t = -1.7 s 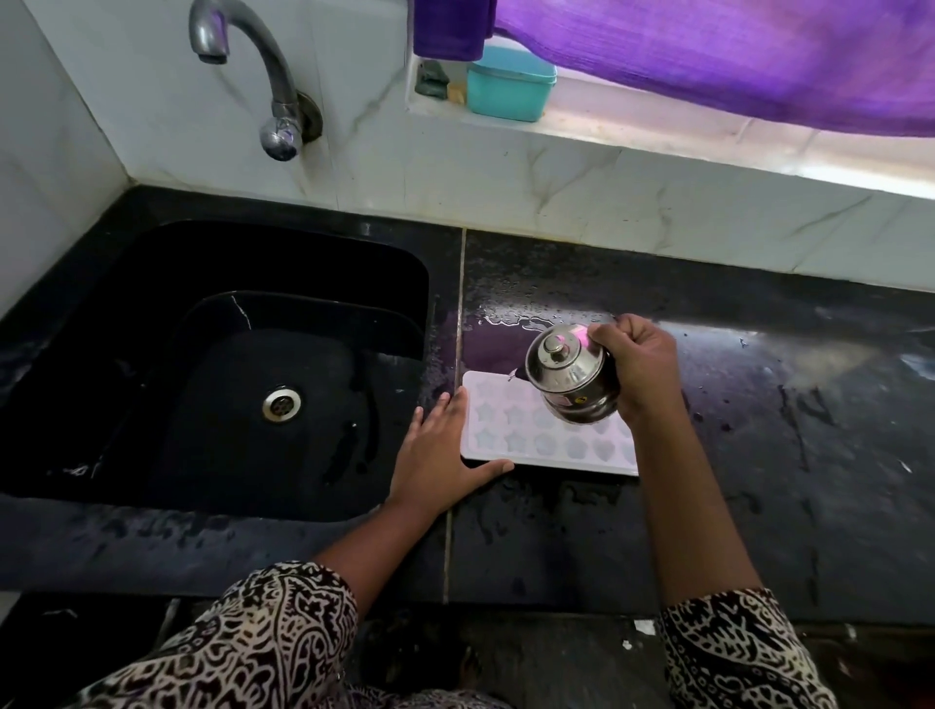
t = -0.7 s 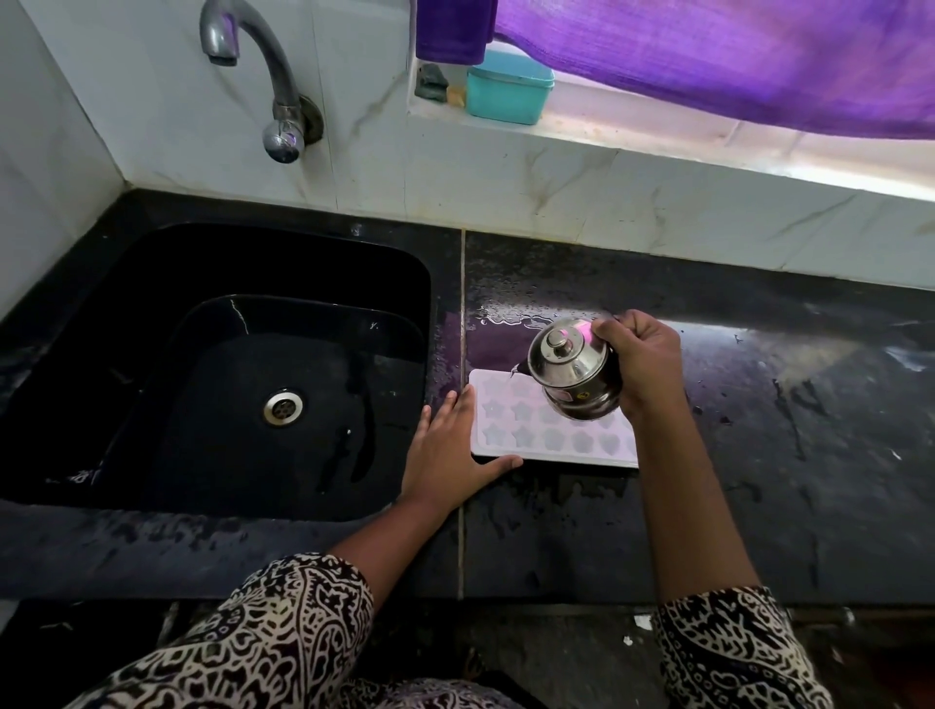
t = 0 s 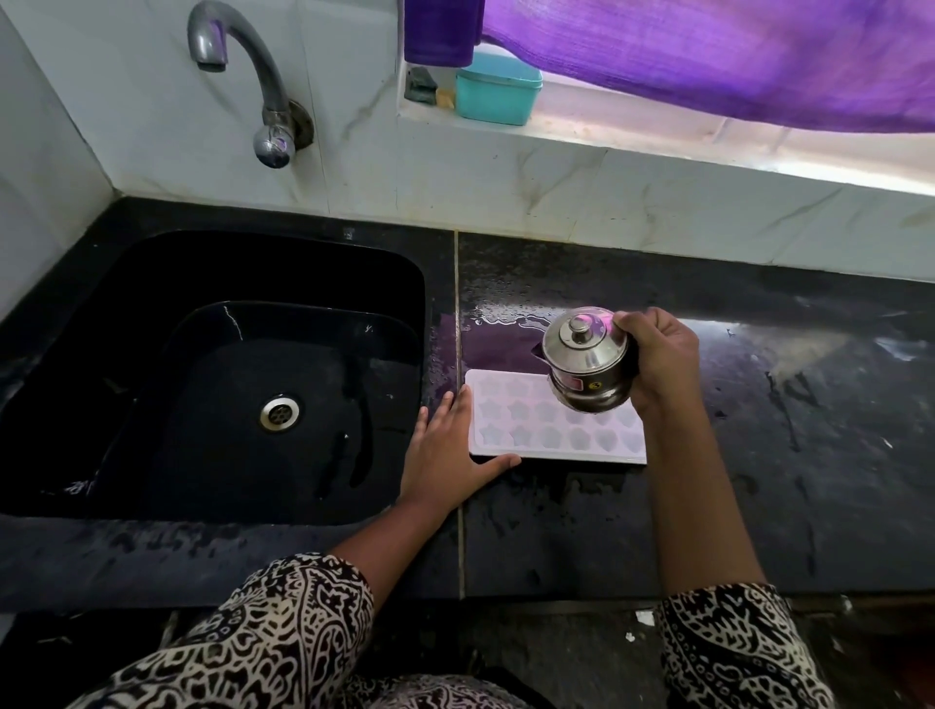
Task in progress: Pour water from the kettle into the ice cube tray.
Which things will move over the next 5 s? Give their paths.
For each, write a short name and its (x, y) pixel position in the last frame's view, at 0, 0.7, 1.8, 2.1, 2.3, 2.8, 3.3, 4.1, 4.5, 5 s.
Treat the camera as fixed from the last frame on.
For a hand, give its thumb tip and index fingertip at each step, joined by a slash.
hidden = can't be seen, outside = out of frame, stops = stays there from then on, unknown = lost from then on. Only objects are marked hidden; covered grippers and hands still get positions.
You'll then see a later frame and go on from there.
small steel kettle with lid: (589, 360) (610, 375) (610, 374) (618, 371) (631, 372) (640, 380) (642, 379) (644, 383) (644, 381) (651, 377)
right hand: (615, 319)/(635, 332) (631, 330)/(652, 347) (632, 330)/(652, 346) (644, 334)/(665, 348) (656, 336)/(678, 351) (667, 336)/(687, 354) (667, 336)/(691, 353) (669, 337)/(694, 357) (669, 335)/(692, 355) (679, 340)/(701, 357)

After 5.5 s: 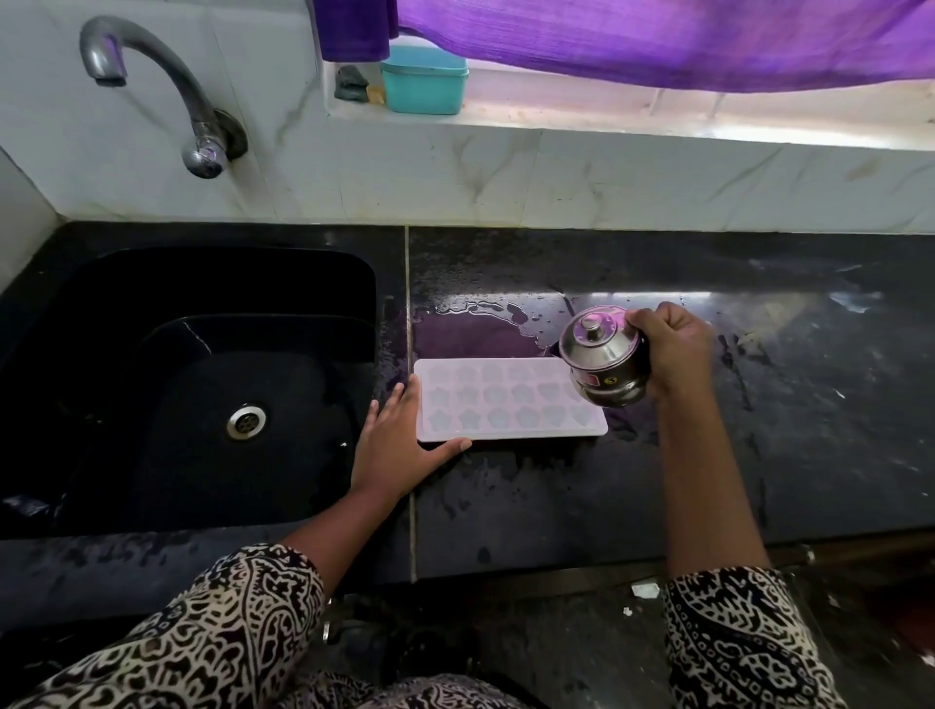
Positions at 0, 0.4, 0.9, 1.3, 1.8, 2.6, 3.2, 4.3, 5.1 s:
small steel kettle with lid: (605, 357) (602, 356) (600, 352) (608, 350) (607, 349) (615, 341) (632, 356) (641, 351) (654, 356)
right hand: (626, 314)/(652, 331) (620, 314)/(646, 326) (612, 311)/(635, 322) (620, 308)/(650, 318) (619, 306)/(644, 316) (634, 297)/(664, 311) (645, 313)/(670, 323) (653, 306)/(680, 317) (673, 313)/(700, 325)

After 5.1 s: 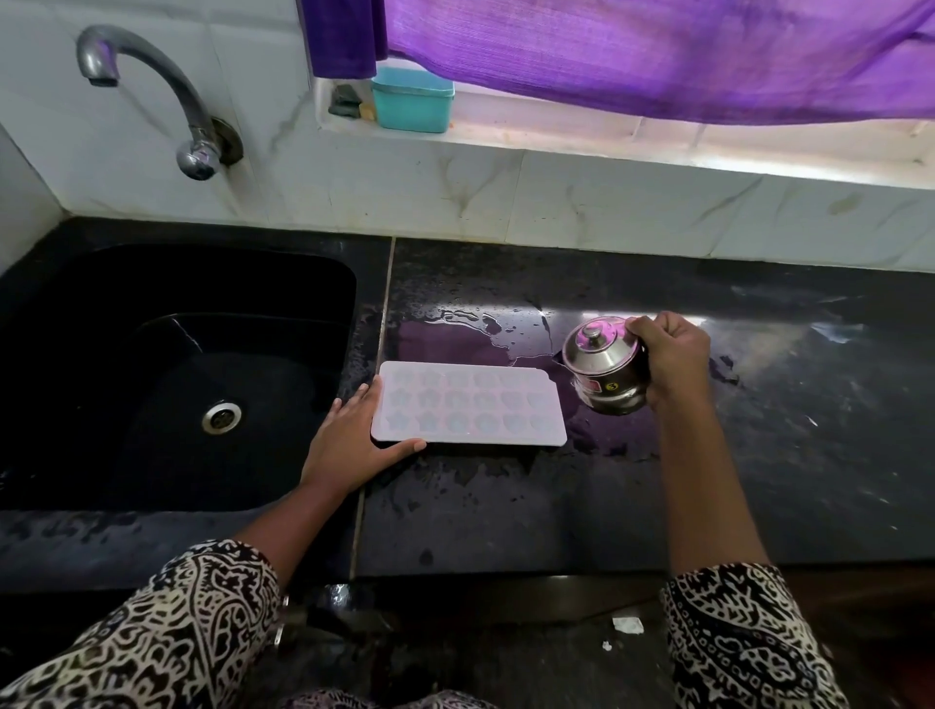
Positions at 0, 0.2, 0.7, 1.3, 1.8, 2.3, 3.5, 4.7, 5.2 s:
small steel kettle with lid: (606, 365) (614, 372) (614, 367) (619, 365) (620, 363) (618, 356) (458, 368) stops
right hand: (627, 325)/(649, 336) (632, 332)/(654, 344) (631, 326)/(652, 337) (638, 325)/(658, 334) (641, 322)/(660, 334) (647, 321)/(664, 330) (464, 326)/(496, 336) (464, 324)/(487, 336) (465, 324)/(487, 334)

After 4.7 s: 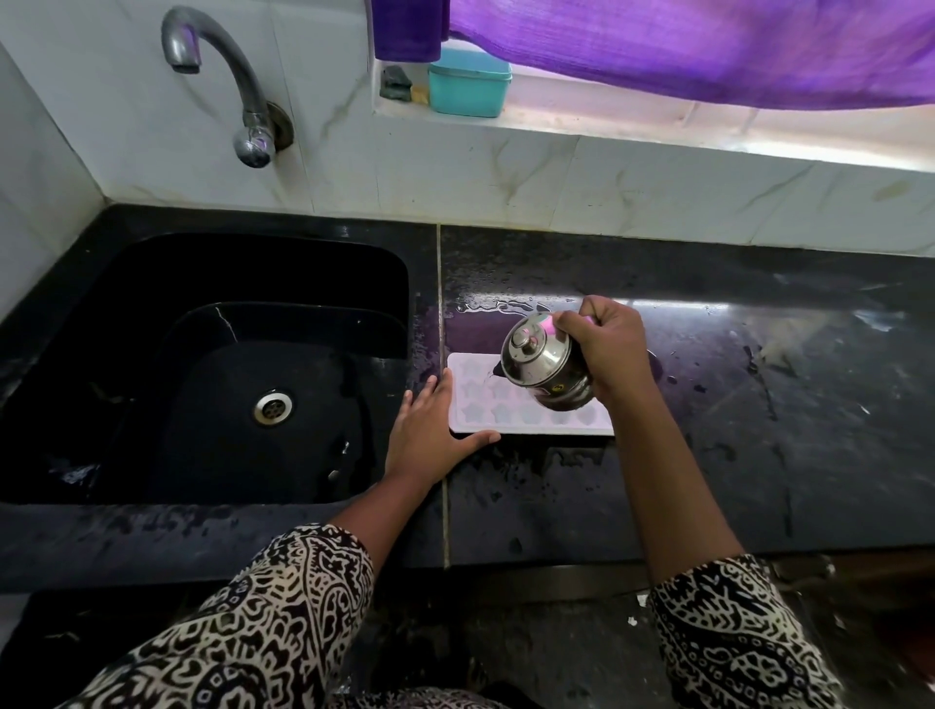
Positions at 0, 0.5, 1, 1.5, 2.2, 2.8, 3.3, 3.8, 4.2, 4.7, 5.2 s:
small steel kettle with lid: (548, 361) (545, 360) (573, 367) (582, 368) (584, 367) (587, 366) (588, 367) (612, 373) stops
right hand: (555, 319)/(586, 331) (557, 318)/(586, 330) (594, 323)/(621, 338) (592, 326)/(624, 339) (595, 323)/(629, 338) (598, 323)/(635, 338) (603, 322)/(633, 337) (633, 330)/(666, 346) (642, 331)/(674, 348) (638, 330)/(672, 348) (635, 329)/(664, 345)

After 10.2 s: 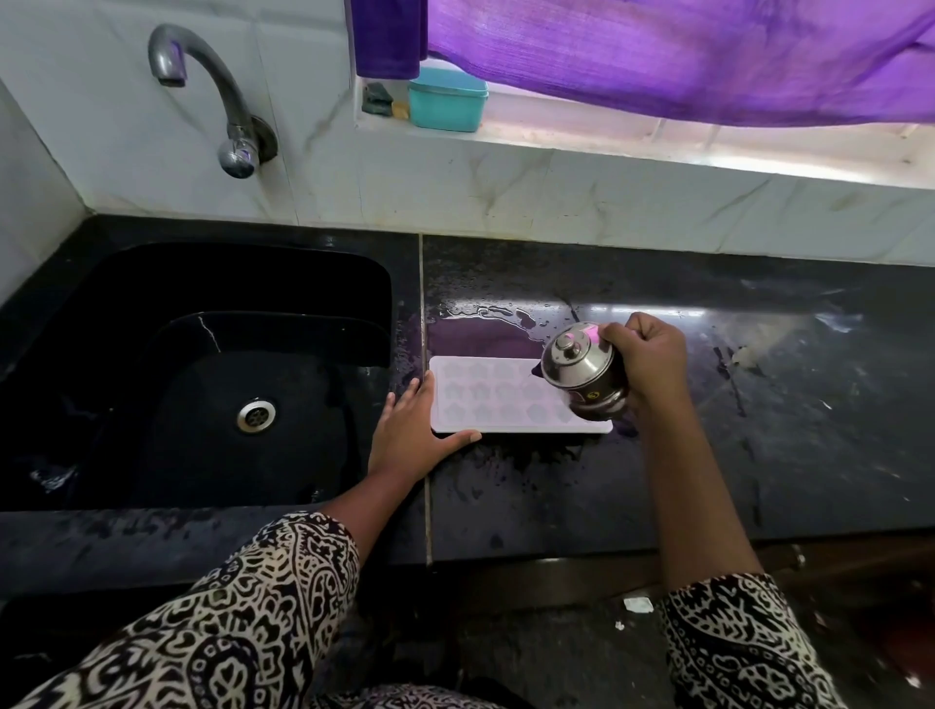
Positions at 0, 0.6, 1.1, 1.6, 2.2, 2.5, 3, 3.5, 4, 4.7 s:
small steel kettle with lid: (586, 371) (607, 376) (618, 374) (623, 367) (615, 367) (612, 368) stops
right hand: (599, 329)/(629, 343) (631, 334)/(656, 350) (633, 334)/(661, 344) (629, 327)/(666, 338) (617, 328)/(644, 335) stops

